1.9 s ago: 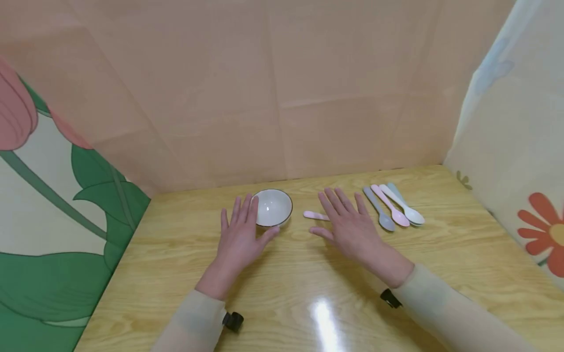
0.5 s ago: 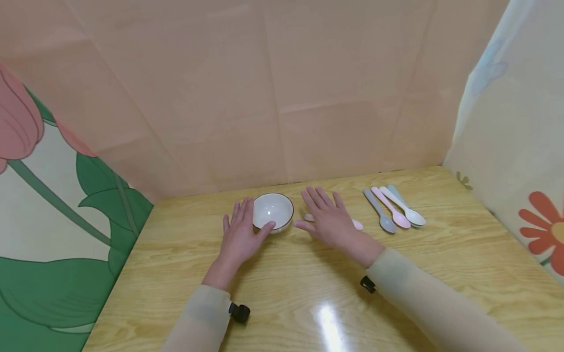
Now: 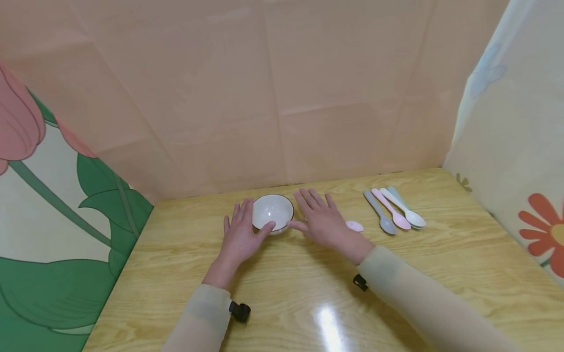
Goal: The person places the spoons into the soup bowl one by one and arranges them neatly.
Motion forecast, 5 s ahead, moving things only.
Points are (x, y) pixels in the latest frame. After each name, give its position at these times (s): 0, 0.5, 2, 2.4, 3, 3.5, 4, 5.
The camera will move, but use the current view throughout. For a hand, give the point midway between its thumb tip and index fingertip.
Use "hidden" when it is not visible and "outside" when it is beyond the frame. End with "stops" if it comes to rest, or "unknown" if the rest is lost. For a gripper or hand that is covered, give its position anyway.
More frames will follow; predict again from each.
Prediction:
white soup bowl with dark rim: (272, 213) (272, 213) (286, 221) stops
left hand: (272, 211) (272, 212) (289, 220) stops

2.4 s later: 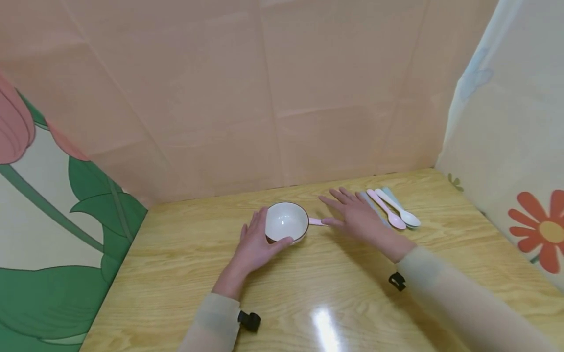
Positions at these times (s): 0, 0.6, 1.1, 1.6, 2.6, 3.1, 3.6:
pink plastic spoon: (335, 224) (335, 224) (335, 224) (333, 225) (336, 224) (338, 211) (337, 202)
right hand: (331, 209) (328, 208) (324, 214) (324, 217) (329, 210) (336, 192) (336, 181)

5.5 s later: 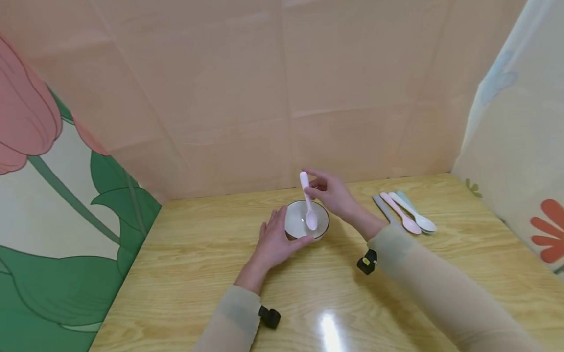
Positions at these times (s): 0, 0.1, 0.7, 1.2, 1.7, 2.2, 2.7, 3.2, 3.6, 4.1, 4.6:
pink plastic spoon: (308, 201) (307, 203) (303, 210) (300, 211) stops
right hand: (314, 179) (313, 180) (307, 190) (306, 194) (308, 195) (318, 192) (336, 187) (359, 182) (375, 180) (386, 185) (393, 192)

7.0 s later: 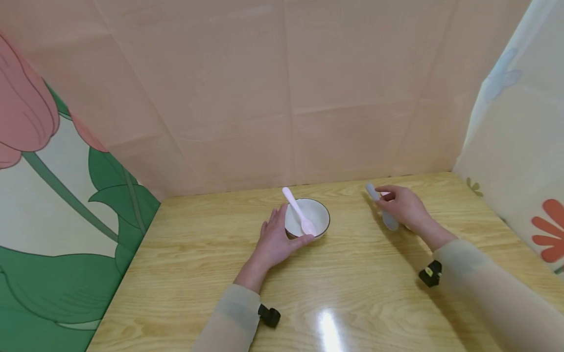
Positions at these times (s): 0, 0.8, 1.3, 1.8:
gray plastic spoon: (382, 206) (366, 195) (354, 190) (336, 190)
right hand: (386, 195) (372, 182) (361, 178) (343, 177)

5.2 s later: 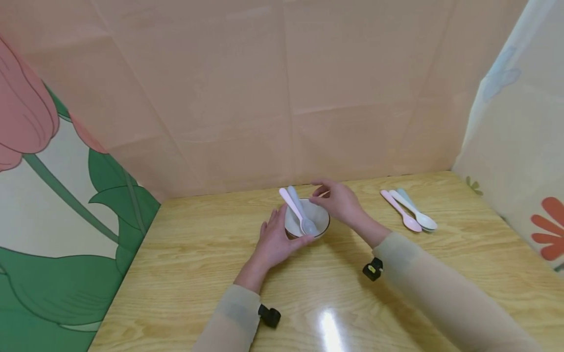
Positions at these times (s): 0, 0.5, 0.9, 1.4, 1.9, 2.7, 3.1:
right hand: (322, 191) (337, 187) (355, 185) (376, 186) (392, 184) (403, 191) (405, 194)

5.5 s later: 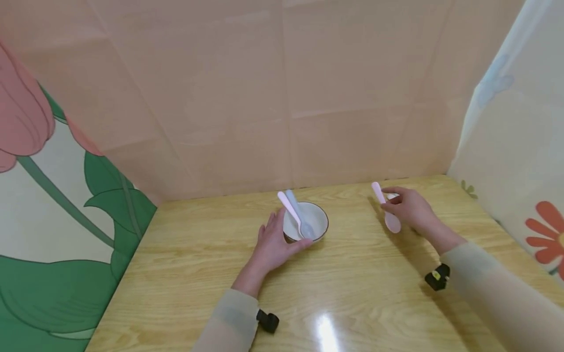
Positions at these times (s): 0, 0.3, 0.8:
pink plastic spoon: (386, 207) (377, 202) (366, 196)
right hand: (392, 198) (386, 192) (375, 182)

